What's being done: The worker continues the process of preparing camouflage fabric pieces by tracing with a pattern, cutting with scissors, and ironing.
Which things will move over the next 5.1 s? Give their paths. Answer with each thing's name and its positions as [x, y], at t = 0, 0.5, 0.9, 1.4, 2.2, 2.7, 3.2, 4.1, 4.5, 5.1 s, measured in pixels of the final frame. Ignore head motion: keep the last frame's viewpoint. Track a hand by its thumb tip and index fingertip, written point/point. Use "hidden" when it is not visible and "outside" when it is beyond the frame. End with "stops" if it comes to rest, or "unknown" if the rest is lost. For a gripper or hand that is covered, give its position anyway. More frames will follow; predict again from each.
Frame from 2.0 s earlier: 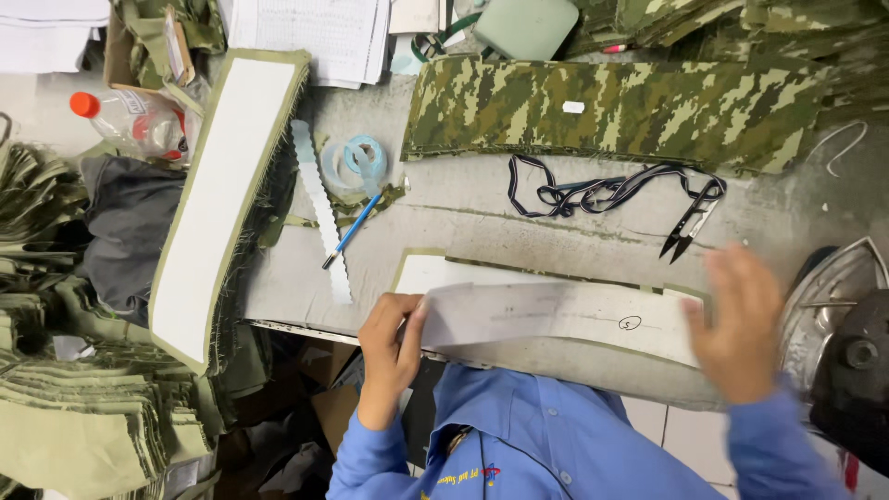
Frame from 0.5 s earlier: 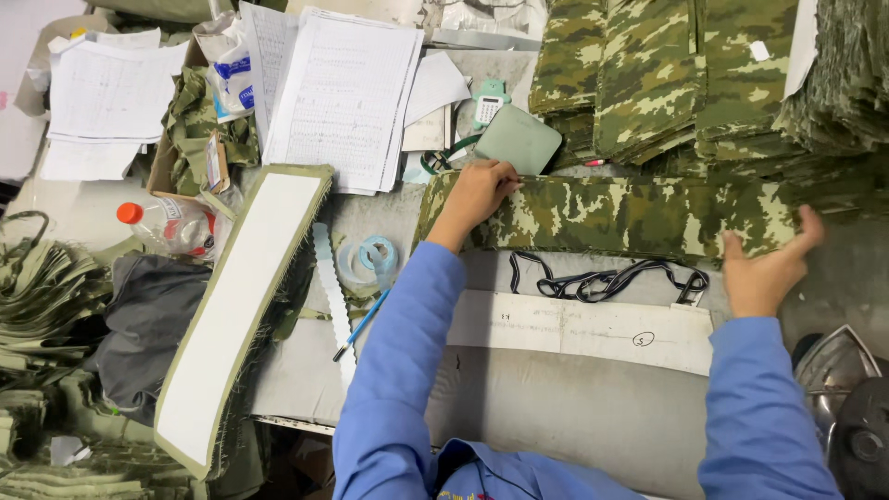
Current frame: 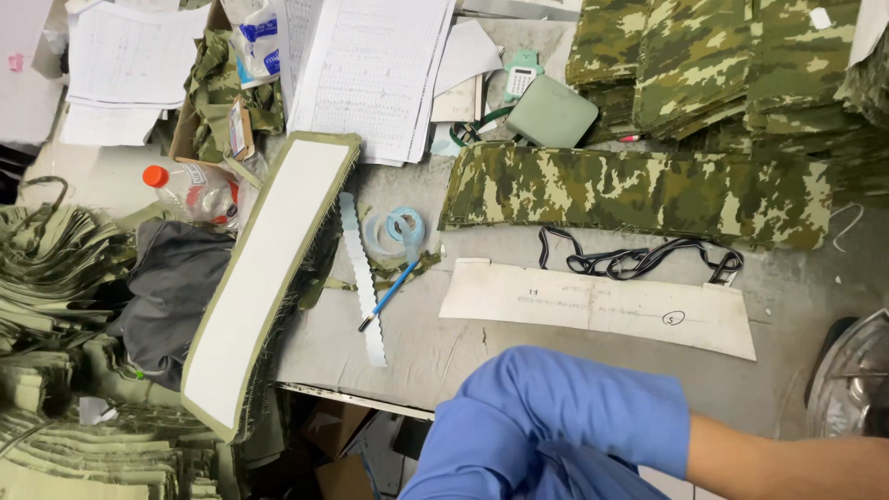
blue pencil: [389, 294] [389, 294] [389, 294] [389, 294] [389, 294] [428, 312] [632, 192] [599, 200] [628, 193] [523, 279]

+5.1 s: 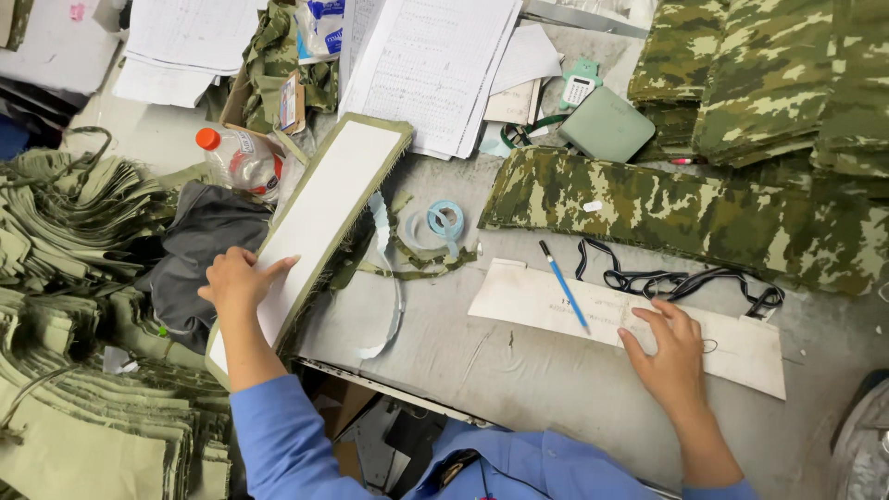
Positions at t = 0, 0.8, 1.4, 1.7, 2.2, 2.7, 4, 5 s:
white paper pattern: [618, 321] [618, 321] [630, 329] [636, 333] [613, 395] [614, 400] [588, 393] [588, 393]
camouflage fabric piece with white backing: [306, 243] outside [600, 363] stops
blue pencil: [564, 286] [625, 270] [650, 281] stops
black thread snips on a lanyard: [763, 304] [763, 304] [763, 304] [763, 304] [763, 304] [763, 304] [516, 319] [726, 369]
left hand: [298, 265]/[257, 275] outside [492, 324]/[481, 304] [493, 296]/[486, 287] [471, 363]/[464, 359] [467, 366]/[458, 362] [469, 366]/[469, 362] [673, 396]/[669, 390]
right hand: [629, 341]/[639, 321] [636, 302]/[636, 283] [750, 399]/[757, 387] [771, 387]/[791, 364] [750, 460]/[758, 444] [765, 438]/[764, 426] [511, 336]/[526, 311] [720, 396]/[733, 362]

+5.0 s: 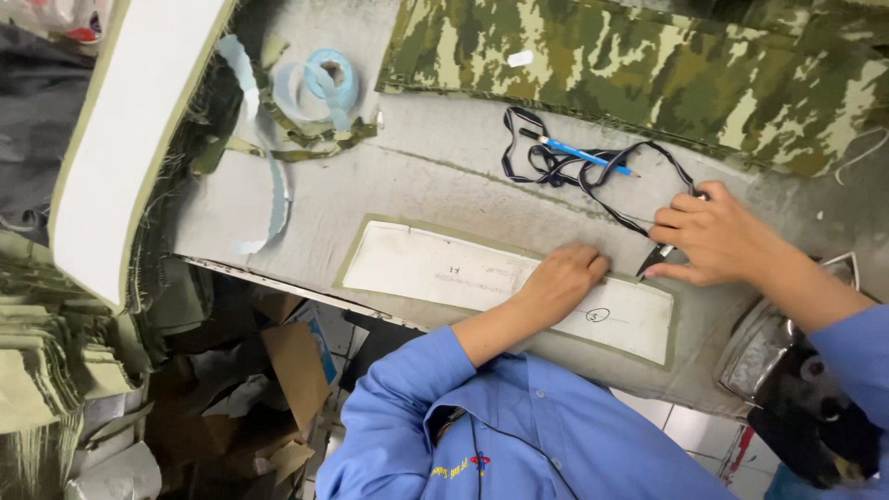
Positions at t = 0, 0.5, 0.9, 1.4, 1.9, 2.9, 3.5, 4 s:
black thread snips on a lanyard: [658, 254] [658, 256] [655, 259] [691, 201] stops
steam iron: [799, 361] [799, 361] [799, 361] [799, 361] [789, 362] [515, 268] [478, 261] [473, 266]
left hand: [598, 283]/[595, 276] [602, 281]/[614, 282] [607, 284]/[617, 283] [613, 294]/[618, 289] [615, 296]/[615, 288] [421, 241]/[422, 234] [388, 235]/[394, 219] [413, 239]/[416, 227]
right hand: [646, 282]/[668, 245] [640, 286]/[663, 254] [641, 287]/[661, 252] [684, 265]/[697, 207] [772, 354]/[810, 319] [505, 293]/[520, 246] [477, 287]/[493, 244] [487, 287]/[502, 247]

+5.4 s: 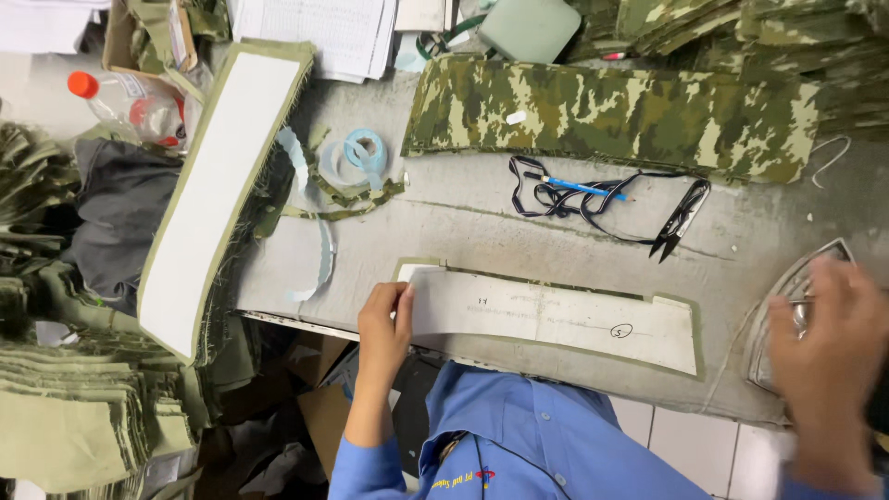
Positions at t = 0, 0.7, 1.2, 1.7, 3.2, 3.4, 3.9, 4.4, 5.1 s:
white paper pattern: [545, 314] [537, 245] stops
camouflage fabric piece with white backing: [549, 283] [552, 303] [543, 266] [666, 212] [601, 110] stops
camouflage fabric piece with white backing: [215, 197] [215, 197] [215, 197] [215, 197] [215, 197] [215, 197] [215, 197] [215, 197] [194, 203]
blue pencil: [576, 187] [569, 172] [669, 211] [793, 260] [407, 204] [424, 195] [554, 108] [573, 104] [576, 106]
light blue sticker strip: [317, 215] [317, 215] [317, 215] [317, 215] [384, 210] [387, 220] [288, 114] [308, 158] [308, 158]
small white sticker: hidden hidden hidden hidden hidden [388, 209] [510, 106] stops
left hand: [410, 298]/[413, 302] [407, 309]/[396, 325] [480, 302]/[484, 277] [510, 200]/[526, 186] [382, 242]/[363, 221] [381, 241]/[364, 211] [290, 139]/[259, 129] [193, 243]/[158, 251] [181, 250]/[133, 254]
right hand: [781, 306]/[820, 269] [568, 186]/[566, 173] [517, 299]/[522, 259] [805, 254]/[831, 210] [386, 231]/[385, 220] [399, 222]/[398, 216] [524, 109]/[525, 120] [520, 107]/[532, 109] [525, 105]/[536, 110]

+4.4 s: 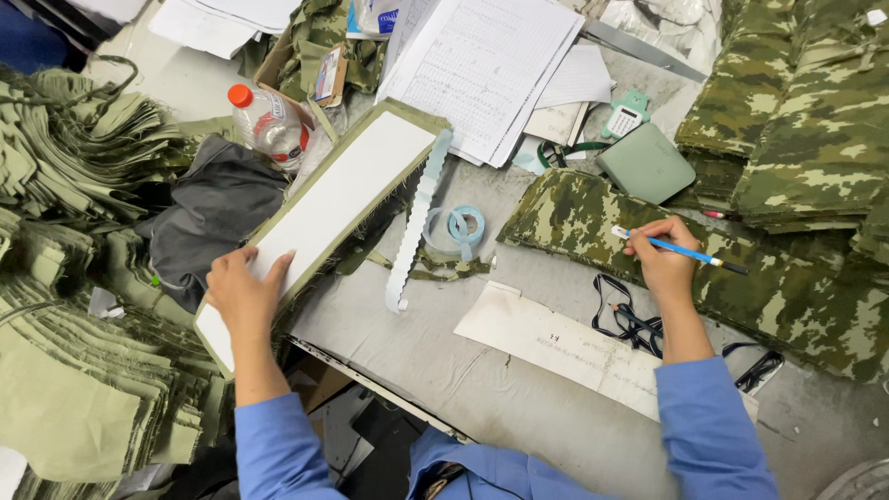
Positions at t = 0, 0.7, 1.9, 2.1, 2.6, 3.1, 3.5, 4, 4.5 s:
white paper pattern: [606, 361] [606, 361] [618, 370] [623, 379] [595, 430] [600, 431] [582, 421] stops
camouflage fabric piece with white backing: [317, 225] [302, 227] [600, 401] stops
blue pencil: [683, 251] [685, 253] [635, 307] stops
black thread snips on a lanyard: [758, 372] [758, 372] [758, 372] [758, 372] [758, 372] [758, 372] [762, 387] [635, 357] [515, 328]
left hand: [290, 266]/[253, 263] [279, 270]/[235, 261] [489, 322]/[473, 300] [493, 312]/[486, 309] [461, 367]/[453, 363] [459, 368]/[452, 362] [461, 366]/[461, 362] stops
right hand: [633, 238]/[645, 244] [639, 238]/[649, 246] [720, 436]/[768, 419] [773, 450]/[790, 435] outside/[729, 492] [739, 489]/[739, 479] [776, 413]/[752, 386] [701, 340]/[683, 327] [505, 351]/[524, 328]

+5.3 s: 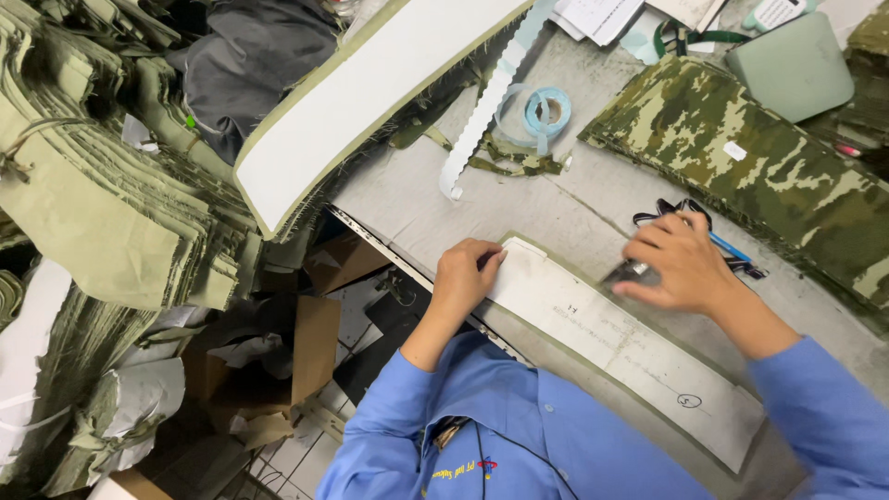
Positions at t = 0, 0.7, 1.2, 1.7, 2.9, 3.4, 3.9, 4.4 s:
white paper pattern: [621, 343] [621, 343] [621, 343] [621, 343] [621, 343] [621, 343] [621, 343] [653, 380]
black thread snips on a lanyard: [628, 271] [756, 364] [783, 348] [819, 332] stops
steam iron: outside outside outside hidden [671, 323] [636, 307] [826, 493] outside
left hand: [503, 264]/[502, 258] [707, 373]/[709, 374] [712, 388]/[716, 383] [708, 386]/[712, 382] [555, 265]/[549, 263] [549, 292]/[557, 255] [528, 273]/[525, 252] [575, 337]/[571, 337]
right hand: [613, 298]/[634, 267] [734, 387]/[761, 362] [775, 380]/[789, 338] unknown

